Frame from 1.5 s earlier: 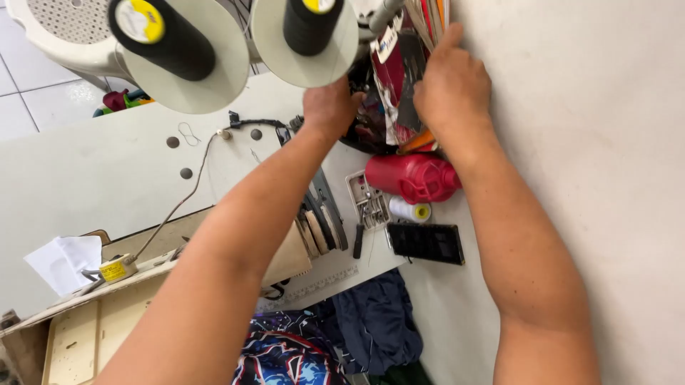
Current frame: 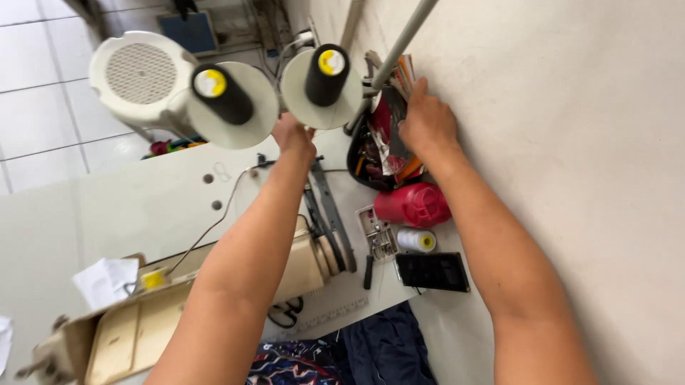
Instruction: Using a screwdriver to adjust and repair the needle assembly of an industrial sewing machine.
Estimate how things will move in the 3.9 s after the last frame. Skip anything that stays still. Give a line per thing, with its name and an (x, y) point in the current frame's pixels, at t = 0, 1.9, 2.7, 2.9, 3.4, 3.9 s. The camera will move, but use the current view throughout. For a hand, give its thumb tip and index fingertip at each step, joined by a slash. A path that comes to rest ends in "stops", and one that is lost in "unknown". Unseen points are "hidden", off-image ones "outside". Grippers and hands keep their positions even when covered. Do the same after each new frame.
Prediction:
long black screwdriver: hidden (172, 354) (161, 361) (150, 365) outside outside
right hand: (405, 121)/(426, 81) (171, 367)/(170, 349) (159, 369)/(162, 346) (151, 371)/(147, 355) outside/(137, 381) outside

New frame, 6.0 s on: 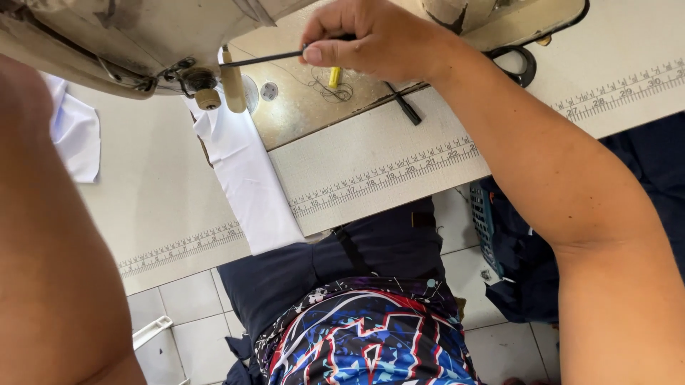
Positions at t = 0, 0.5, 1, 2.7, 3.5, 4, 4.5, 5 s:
long black screwdriver: (294, 53) (292, 57) (288, 59) (288, 62) (279, 64) (283, 70) (285, 64) (286, 75)
right hand: (308, 55)/(307, 64) (306, 71)/(313, 71) (295, 67)/(307, 76) (291, 39)/(310, 90) (289, 48)/(320, 79) (284, 79)/(323, 84) (301, 86)/(308, 78) (278, 85)/(320, 91)

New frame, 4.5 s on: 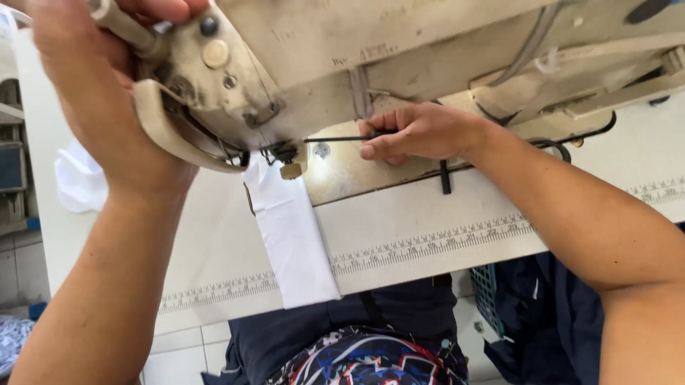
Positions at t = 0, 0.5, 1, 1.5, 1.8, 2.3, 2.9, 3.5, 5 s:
long black screwdriver: (355, 138) (351, 145) (361, 143) (362, 138) (365, 131) (364, 145) (354, 140) (364, 145) (371, 146)
left hand: (63, 0)/outside outside/(173, 23) (34, 52)/(118, 53) (383, 126)/(386, 130) (392, 100)/(399, 136) (415, 122)/(404, 154) (397, 105)/(401, 141) (344, 127)/(355, 143) (320, 141)/(338, 130)
right hand: (367, 159)/(374, 152) (343, 153)/(381, 163) (375, 163)/(382, 163) (390, 115)/(387, 124) (409, 102)/(410, 120) (394, 125)/(392, 114) (393, 171)/(399, 138) (365, 162)/(371, 152) (386, 160)/(381, 147)

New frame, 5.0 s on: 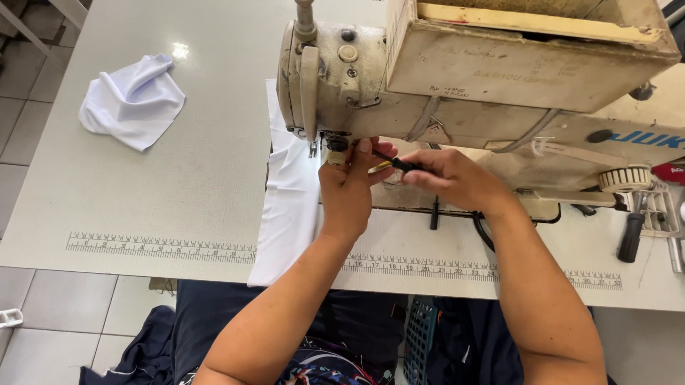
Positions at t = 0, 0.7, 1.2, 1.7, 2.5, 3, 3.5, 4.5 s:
long black screwdriver: (396, 163) (391, 151) (390, 148) (389, 149) (391, 150) (385, 151) (385, 154) (377, 155)
beige thread tension knob with dark discs: (336, 150) (336, 149) (334, 158) (335, 163) (330, 163) (322, 165) stops
left hand: (364, 142)/(379, 140) (332, 147)/(352, 170) (326, 156)/(350, 178) (327, 161)/(349, 183) (327, 165)/(343, 188) (318, 165)/(317, 190) (315, 167)/(317, 190) (314, 168)/(319, 183)
right hand: (401, 179)/(399, 169) (405, 155)/(399, 169) (404, 162)/(396, 160) (404, 159)/(397, 155) (401, 161)/(402, 152) (400, 154)/(392, 167) (404, 156)/(391, 170) (392, 164)/(394, 161)

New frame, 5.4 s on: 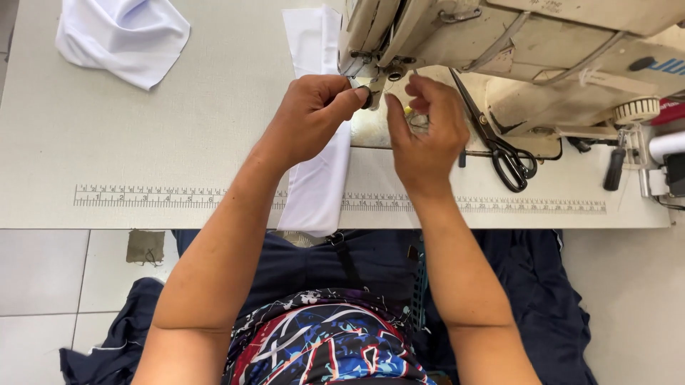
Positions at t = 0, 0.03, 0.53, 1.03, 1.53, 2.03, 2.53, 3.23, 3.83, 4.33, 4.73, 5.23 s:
beige thread tension knob with dark discs: (364, 97) (364, 97) (362, 97) (362, 99) (370, 101) (368, 100) (369, 101) (372, 106) (371, 103) (369, 107) stops
small metal cylindrical sleeve: (395, 74) (395, 74) (395, 75) (408, 102) (416, 117) (421, 116) (410, 116) (397, 104) (388, 104) (386, 110) stops
left hand: (359, 90)/(354, 119) (360, 91)/(348, 119) (361, 91)/(331, 117) (361, 92)/(333, 120) (363, 95)/(347, 122) (361, 92)/(359, 119) (364, 93)/(363, 118) stops
right hand: (391, 92)/(410, 80) (390, 89)/(407, 80) (390, 78)/(397, 82) (402, 112)/(412, 109) (419, 126)/(425, 117) (428, 123)/(420, 93) (418, 119)/(410, 106) (408, 104)/(402, 96) (401, 108)/(400, 100) (398, 103)/(390, 101) (402, 92)/(392, 118) (399, 93)/(390, 108)

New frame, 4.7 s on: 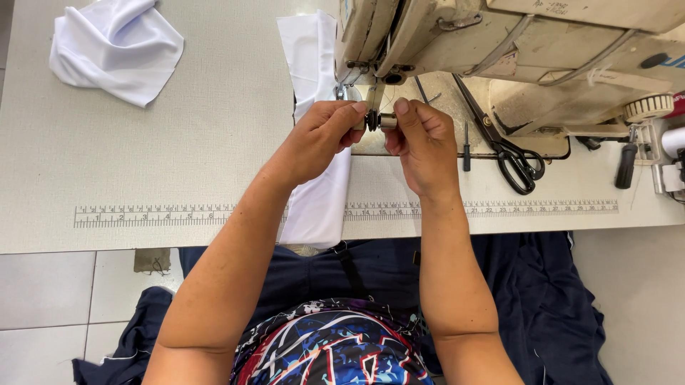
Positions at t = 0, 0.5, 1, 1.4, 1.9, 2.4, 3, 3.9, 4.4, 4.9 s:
small black screwdriver: (467, 151) (467, 151) (467, 151) (467, 151) (467, 151) (467, 151) (467, 144) (438, 149) (429, 131) (419, 130)
beige thread tension knob with dark discs: (369, 120) (369, 121) (369, 120) (369, 119) (364, 116) (358, 113) (353, 106) (353, 110) stops
small metal cylindrical sleeve: (389, 121) (384, 120) (385, 119) (384, 119) (380, 119) stops
left hand: (358, 104)/(361, 138) (357, 105)/(363, 135) (354, 102)/(359, 136) (357, 101)/(362, 137) (366, 108)/(365, 134) (367, 112)/(380, 112) (362, 105)/(377, 105) (364, 109)/(377, 105) stops
right hand: (402, 101)/(392, 128) (398, 102)/(390, 118) (383, 129)/(386, 107) (380, 130)/(386, 108) (376, 132)/(382, 109) (376, 126)/(382, 103) (463, 158)/(478, 157) (442, 156)/(439, 152) (455, 136)/(447, 133) (442, 133)/(436, 131)

